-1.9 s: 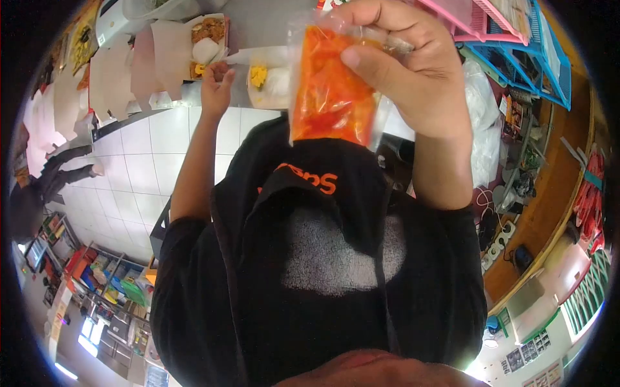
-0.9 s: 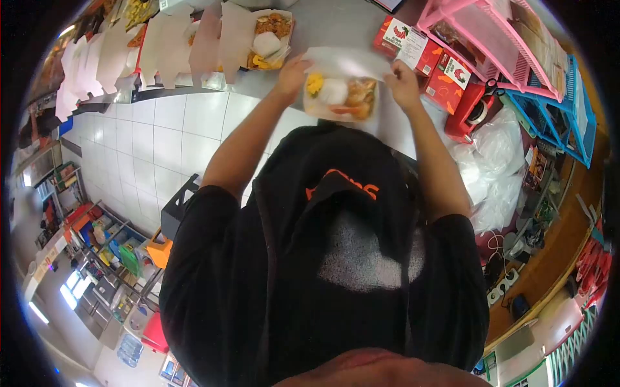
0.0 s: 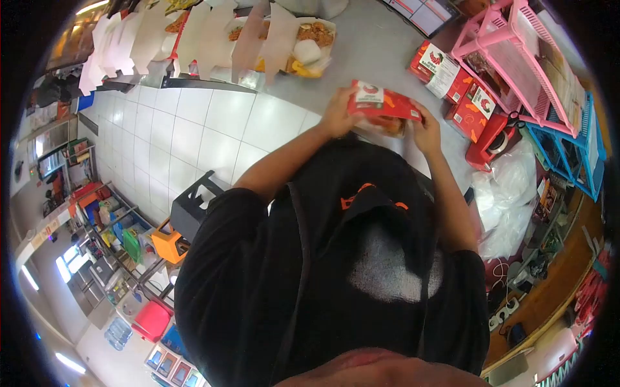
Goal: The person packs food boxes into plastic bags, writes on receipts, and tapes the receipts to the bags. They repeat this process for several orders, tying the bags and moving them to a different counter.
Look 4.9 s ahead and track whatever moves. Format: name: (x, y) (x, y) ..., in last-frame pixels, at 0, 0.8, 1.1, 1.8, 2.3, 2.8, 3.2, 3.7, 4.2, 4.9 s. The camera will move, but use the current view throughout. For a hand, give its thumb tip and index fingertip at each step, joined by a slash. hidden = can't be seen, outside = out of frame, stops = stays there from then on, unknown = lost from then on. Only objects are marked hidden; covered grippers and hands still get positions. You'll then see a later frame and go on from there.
red food box: (383, 106) (381, 109) (384, 112) (405, 115) (410, 120) (425, 142) (445, 145) (481, 97) (480, 106) (480, 106)
red food box: (310, 48) (310, 48) (310, 48) (310, 48) (310, 48) (310, 48) (310, 48) (312, 57) (353, 102) (357, 90)
left hand: (362, 113)/(355, 85) (360, 119)/(378, 98) (367, 127)/(384, 102) (407, 134)/(405, 104) (413, 148)/(410, 114) (415, 159)/(430, 133) (359, 96)/(344, 89) (306, 77)/(293, 75) (325, 62)/(317, 48) (322, 88)/(334, 73)
right hand: (410, 115)/(411, 97) (389, 131)/(389, 92) (387, 134)/(391, 92) (492, 156)/(487, 160) (444, 160)/(441, 163) (431, 166)/(453, 152) (433, 158)/(462, 137) (462, 95)/(486, 91) (400, 89)/(406, 83) (394, 101)/(392, 94)

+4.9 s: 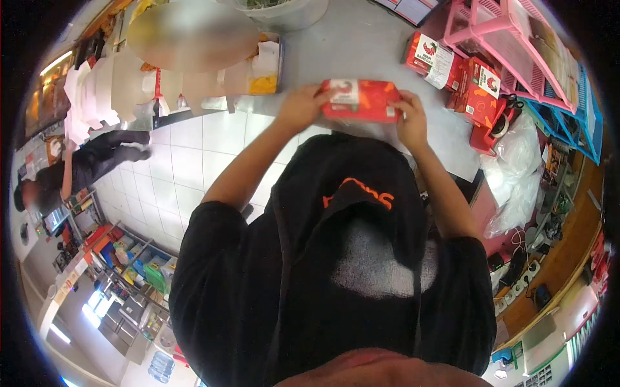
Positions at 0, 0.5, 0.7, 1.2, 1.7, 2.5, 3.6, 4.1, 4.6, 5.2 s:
red food box: (360, 101) (368, 105) (363, 109) (362, 110) (365, 112) (383, 99) (436, 96) (495, 105) (496, 99) (496, 99)
clear plastic bag: hidden hidden hidden hidden hidden hidden hidden (522, 165) (530, 158) (535, 162)
left hand: (324, 104)/(333, 85) (344, 106)/(335, 85) (342, 117)/(339, 89) (341, 126)/(352, 96) (359, 133)/(375, 103) (400, 120)/(388, 90) (441, 119)/(464, 88) (508, 127)/(521, 131) (513, 163)/(525, 154) (520, 168)/(527, 158)
right hand: (398, 104)/(395, 97) (392, 110)/(392, 89) (376, 127)/(385, 95) (379, 130)/(367, 88) (376, 134)/(378, 92) (489, 156)/(484, 159) (467, 177)/(470, 175) (527, 164)/(529, 163) (523, 158)/(522, 156) (528, 164)/(528, 164)

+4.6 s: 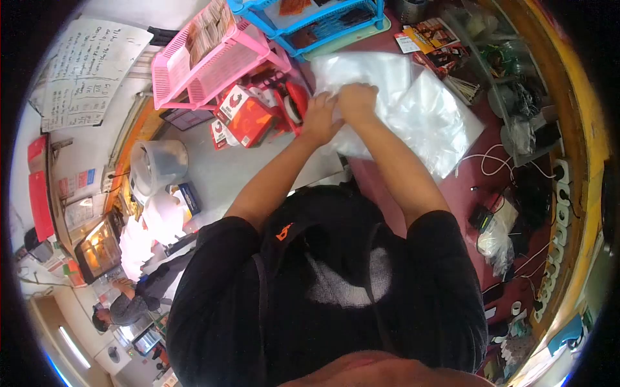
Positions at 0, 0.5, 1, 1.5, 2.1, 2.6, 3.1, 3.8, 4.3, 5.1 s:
clear plastic bag: (360, 82) (364, 79) (360, 106) (386, 87) (395, 99) (402, 100) (404, 96) (347, 65) (329, 45) (261, 109)
left hand: (340, 115)/(336, 93) (349, 109)/(341, 93) (350, 96)/(341, 88) (366, 113)/(363, 95) (373, 108)/(371, 88) (381, 120)/(388, 103) (375, 63)/(378, 56) (314, 49)/(323, 42) (275, 44)/(279, 38) (161, 143)/(166, 130)
right hand: (347, 95)/(350, 93) (350, 95)/(354, 93) (346, 85)/(357, 87) (354, 83)/(356, 83) (350, 89)/(352, 74) (368, 95)/(369, 92) (345, 67)/(348, 67) (346, 89)/(350, 79) (338, 75)/(346, 66) (362, 90)/(362, 77)

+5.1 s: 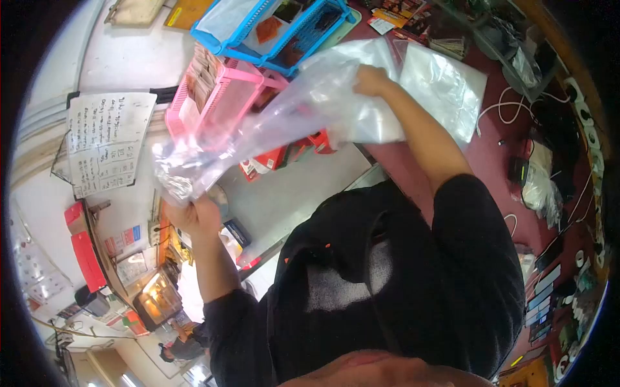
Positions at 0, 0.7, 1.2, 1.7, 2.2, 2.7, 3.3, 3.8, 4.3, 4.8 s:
clear plastic bag: (262, 126) (133, 233) (139, 272) (176, 274) (234, 249) (321, 220) hidden hidden (412, 249) (412, 249)
bagged cream and red box: (491, 270) (491, 270) (491, 270) (491, 270) (491, 270) (480, 264) (471, 274) (471, 277) (473, 228) (473, 228)
small bagged red box: (520, 268) (520, 268) (520, 268) (520, 268) (520, 268) (520, 268) (520, 268) (520, 268) (520, 268) (506, 294)
left hand: (185, 176)/(186, 165) (73, 265)/(75, 258) (99, 279)/(106, 274) (139, 275)/(144, 265) (216, 247)/(215, 228) (298, 222)/(298, 207) (427, 337)/(451, 252) (428, 343)/(457, 253) (421, 241)/(422, 204) (448, 277)/(457, 252)
right hand: (358, 84)/(354, 72) (329, 89)/(323, 80) (160, 241)/(155, 237) (187, 257)/(185, 256) (222, 223)/(226, 213) (497, 286)/(508, 291) (493, 348)/(479, 340) (496, 353)/(486, 341) (494, 277)/(512, 275) (500, 307)/(501, 310)

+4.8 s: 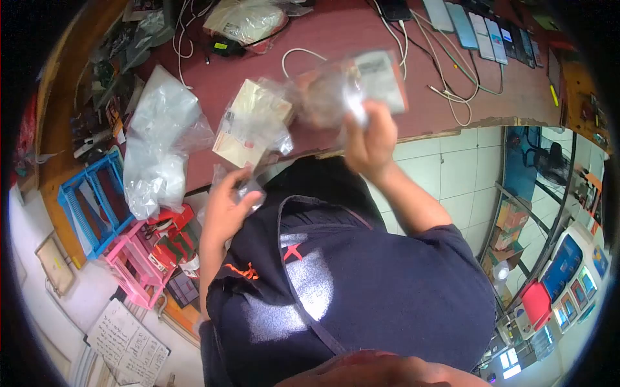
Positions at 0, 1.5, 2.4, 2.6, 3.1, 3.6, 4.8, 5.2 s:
clear plastic bag: (237, 184) (190, 259) (186, 342) (192, 355) (204, 351) (209, 346) (189, 332) (192, 327)
small bagged red box: (354, 89) (344, 16) outside stops
left hand: (257, 189)/(241, 165) (181, 260)/(175, 253) (177, 353)/(164, 342) (185, 361)/(171, 351) (195, 352)/(185, 347) (197, 349)/(194, 346) (195, 344)/(197, 344) (184, 338)/(179, 333)
right hand: (346, 111)/(355, 109) outside (181, 333)/(182, 324) (186, 346)/(189, 344) (211, 349)/(210, 345) (211, 341)/(212, 337) (172, 314)/(174, 316) (179, 327)/(190, 324)

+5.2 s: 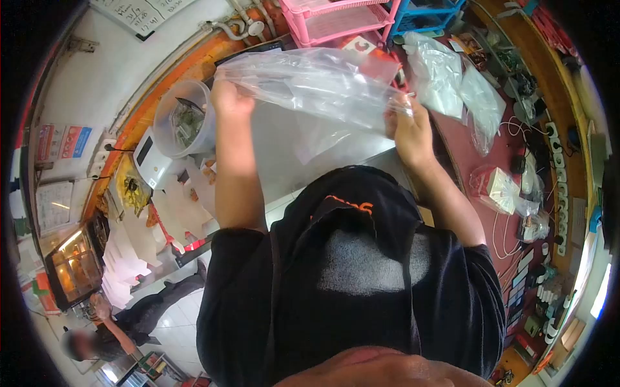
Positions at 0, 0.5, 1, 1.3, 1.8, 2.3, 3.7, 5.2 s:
clear plastic bag: (318, 95) (331, 89) (335, 99) (376, 94) (384, 125) (426, 119) (473, 107) (368, 133)
left hand: (222, 65)/(238, 56) (267, 48)/(271, 54) (357, 149)/(368, 128) (335, 145)/(325, 131) (355, 154)/(333, 142) (372, 123)/(363, 122) (481, 104)/(473, 100) (353, 145)/(343, 146)
right hand: (397, 94)/(384, 111) (390, 91)/(407, 59) (385, 66)/(378, 70) (442, 73)/(453, 52) (411, 117)/(405, 109) (476, 153)/(469, 147) (480, 120)/(474, 110) (553, 105)/(553, 105)

